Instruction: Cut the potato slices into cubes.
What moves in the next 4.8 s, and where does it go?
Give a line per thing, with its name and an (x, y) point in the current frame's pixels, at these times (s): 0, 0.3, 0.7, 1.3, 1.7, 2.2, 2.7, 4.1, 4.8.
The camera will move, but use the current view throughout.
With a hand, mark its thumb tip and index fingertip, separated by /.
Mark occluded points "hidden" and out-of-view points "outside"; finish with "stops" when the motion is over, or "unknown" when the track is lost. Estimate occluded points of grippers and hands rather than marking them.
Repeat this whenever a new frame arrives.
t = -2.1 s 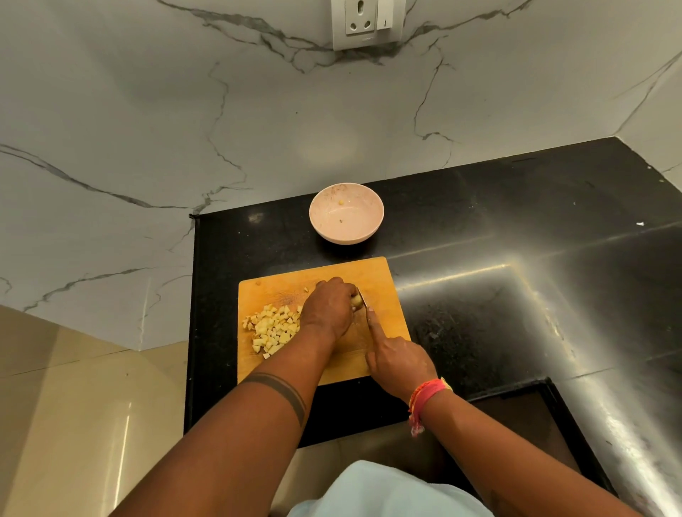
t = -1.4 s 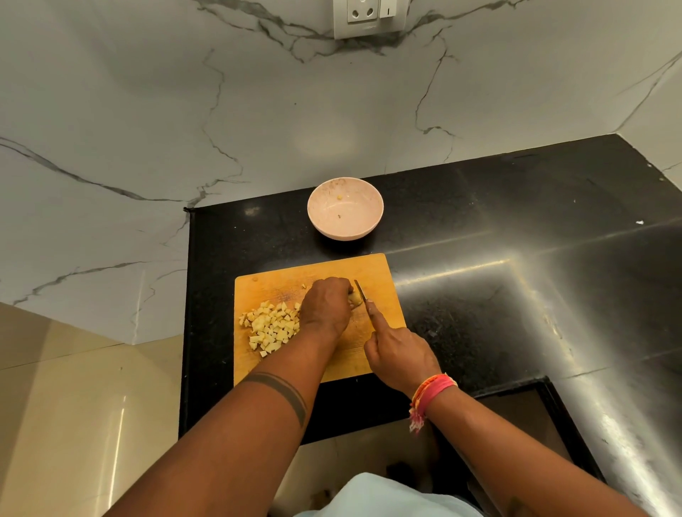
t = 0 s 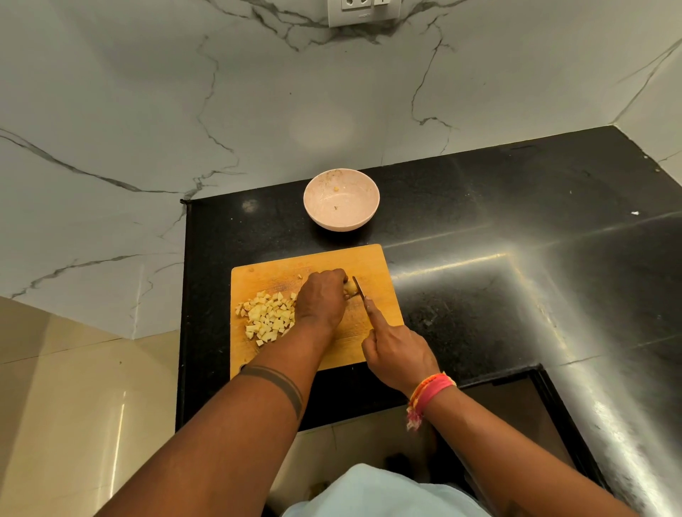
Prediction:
small knife with yellow handle: (364, 298) (351, 282) (366, 310) (353, 287) (352, 289) (365, 312) (345, 281) (349, 295) (344, 292)
left hand: (340, 287)/(344, 277) (338, 285)/(344, 286) (343, 289)/(343, 277) (340, 286)/(342, 280) (338, 284)/(342, 283) (336, 288)/(342, 278) (335, 284)/(340, 283) (331, 288)/(336, 282) (331, 291)/(334, 290)
right hand: (370, 331)/(369, 291) (358, 310)/(357, 277) (374, 346)/(373, 304) (361, 318)/(358, 282) (360, 320)/(357, 284) (376, 350)/(373, 308) (354, 312)/(349, 279) (356, 324)/(352, 289) (353, 320)/(347, 284)

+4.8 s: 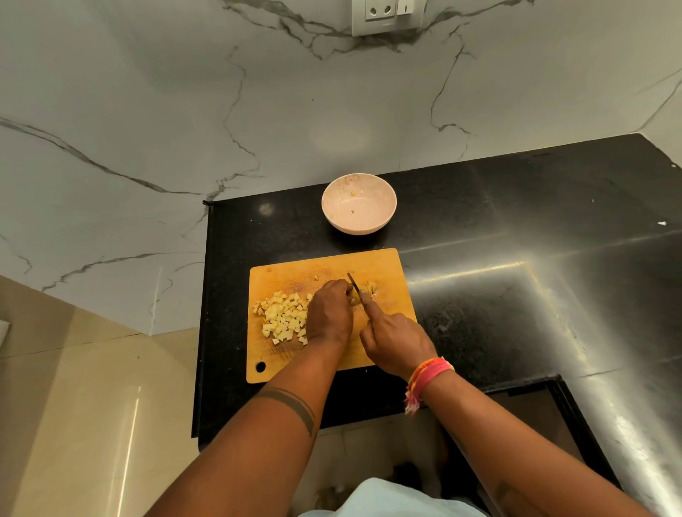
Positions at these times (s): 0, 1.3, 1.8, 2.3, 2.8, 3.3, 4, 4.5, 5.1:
small knife with yellow handle: (360, 294) (349, 287) (369, 322) (354, 296) (361, 314) (353, 302) (366, 321) (351, 303) (360, 317)
left hand: (347, 293)/(350, 292) (342, 291)/(349, 290) (338, 296)/(345, 289) (338, 296)/(347, 294) (335, 295)/(344, 291) (332, 299)/(343, 294) (337, 297)/(342, 294) (334, 298)/(340, 295) (339, 293)/(340, 282)
right hand: (368, 322)/(363, 286) (362, 314)/(355, 285) (384, 357)/(377, 318) (367, 323)/(359, 290) (372, 349)/(366, 309) (368, 333)/(359, 296) (383, 357)/(376, 315) (366, 335)/(356, 298) (377, 354)/(368, 314)

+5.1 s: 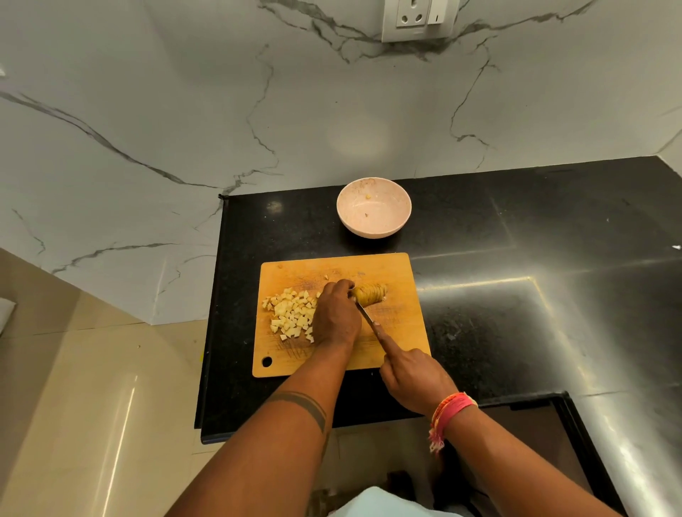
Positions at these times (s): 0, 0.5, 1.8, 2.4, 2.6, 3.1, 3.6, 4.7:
small knife with yellow handle: (370, 320) (380, 317) (364, 318) (379, 333) (392, 323) (378, 327) (371, 332) (372, 338)
left hand: (350, 294)/(351, 284) (358, 312)/(355, 300) (353, 310)/(349, 300) (357, 308)/(349, 296) (370, 307)/(353, 293) (351, 311)/(353, 294) (357, 311)/(354, 297) (350, 310)/(351, 301)
right hand: (385, 358)/(378, 317) (390, 351)/(386, 312) (374, 357)/(371, 315) (389, 375)/(388, 331) (403, 364)/(401, 321) (382, 372)/(384, 327) (371, 376)/(378, 332) (380, 386)/(382, 338)

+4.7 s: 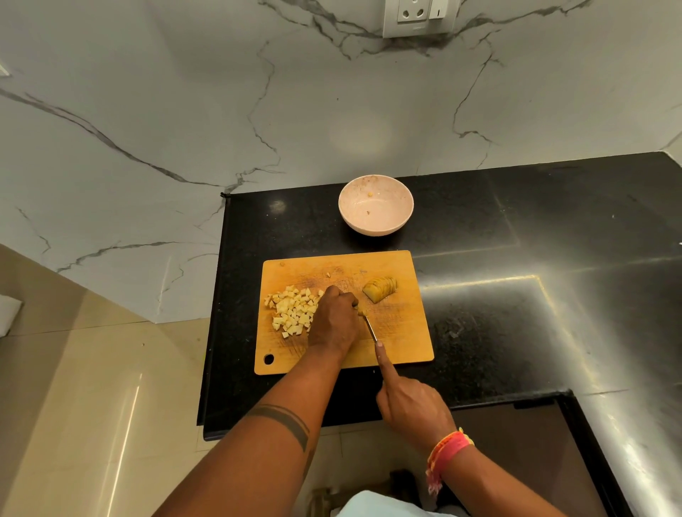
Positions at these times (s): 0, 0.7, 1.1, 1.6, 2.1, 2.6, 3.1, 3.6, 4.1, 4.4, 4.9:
small knife with yellow handle: (374, 336) (373, 338) (357, 315) (374, 325) (348, 315) (354, 331) (328, 319) (351, 309) (389, 302) (393, 302) (381, 320)
small potato end piece: (359, 313) (358, 310) (358, 310) (358, 309) (344, 315) (342, 308) (324, 305) (331, 304) hidden hidden hidden
pale potato slices: hidden hidden hidden hidden hidden hidden hidden hidden hidden (373, 291) (362, 304)
left hand: (352, 307)/(353, 299) (346, 306)/(350, 299) (339, 304)/(343, 302) (341, 304)/(345, 298) (343, 317)/(337, 308) (340, 303)/(335, 295) (318, 305)/(316, 298) (323, 304)/(322, 296) (376, 295)/(369, 280) (376, 295)/(372, 282) (358, 306)/(361, 295)
right hand: (382, 383)/(384, 335) (382, 385)/(383, 338) (364, 360)/(363, 316) (383, 372)/(384, 325) (354, 359)/(357, 317) (366, 379)/(365, 331) (332, 364)/(333, 319) (354, 354)/(356, 311) (392, 341)/(396, 300) (397, 338)/(400, 298) (389, 354)/(388, 314)

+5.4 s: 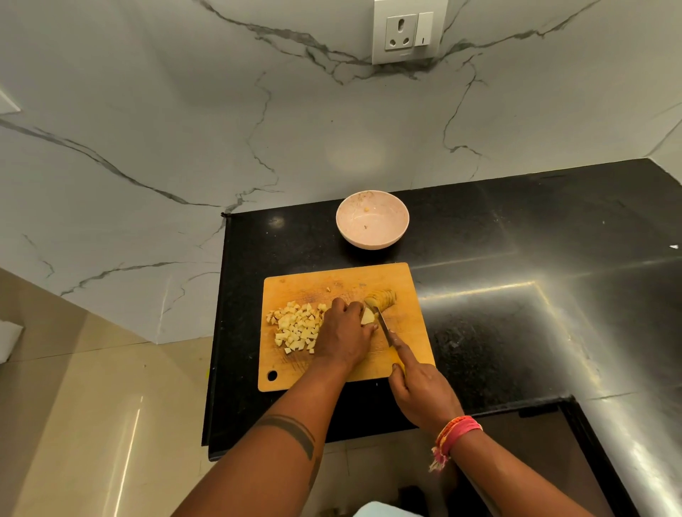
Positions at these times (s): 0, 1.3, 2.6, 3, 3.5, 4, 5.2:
small knife with yellow handle: (387, 332) (380, 335) (373, 326) (374, 333) (374, 337) (380, 349) (387, 337)
left hand: (374, 320)/(360, 302) (370, 321)/(364, 301) (363, 321)/(359, 307) (362, 321)/(358, 309) (364, 322)/(358, 309) (363, 321)/(357, 307) (358, 316)/(353, 303)
right hand: (396, 367)/(394, 328) (387, 368)/(386, 329) (381, 362)/(379, 321) (383, 382)/(383, 336) (385, 383)/(384, 339) (392, 389)/(391, 347) (400, 376)/(397, 331)

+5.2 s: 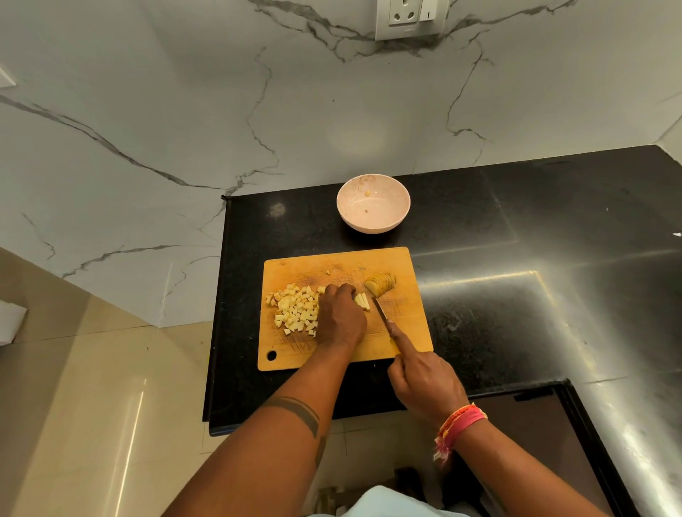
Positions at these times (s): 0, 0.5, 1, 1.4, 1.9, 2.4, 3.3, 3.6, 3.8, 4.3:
small knife with yellow handle: (385, 319) (382, 318) (372, 314) (359, 303) (371, 323) (357, 311) (360, 327) (377, 318) (348, 314) (380, 295)
pale potato slices: (361, 302) (358, 304) (356, 303) (354, 303) (354, 304) (355, 304) (356, 305) (356, 305) (340, 303) hidden
left hand: (357, 298)/(352, 286) (354, 305)/(353, 285) (353, 303)/(351, 287) (350, 301)/(349, 291) (349, 306)/(348, 291) (349, 303)/(346, 295) (339, 300)/(340, 298) (342, 301)/(343, 294) (330, 302)/(331, 295) (367, 286)/(363, 275)
right hand: (397, 356)/(395, 313) (387, 351)/(388, 311) (379, 350)/(381, 310) (367, 346)/(367, 305) (379, 367)/(381, 321) (367, 358)/(366, 314) (373, 374)/(370, 326) (380, 364)/(386, 318) (348, 359)/(353, 315) (386, 335)/(388, 293)

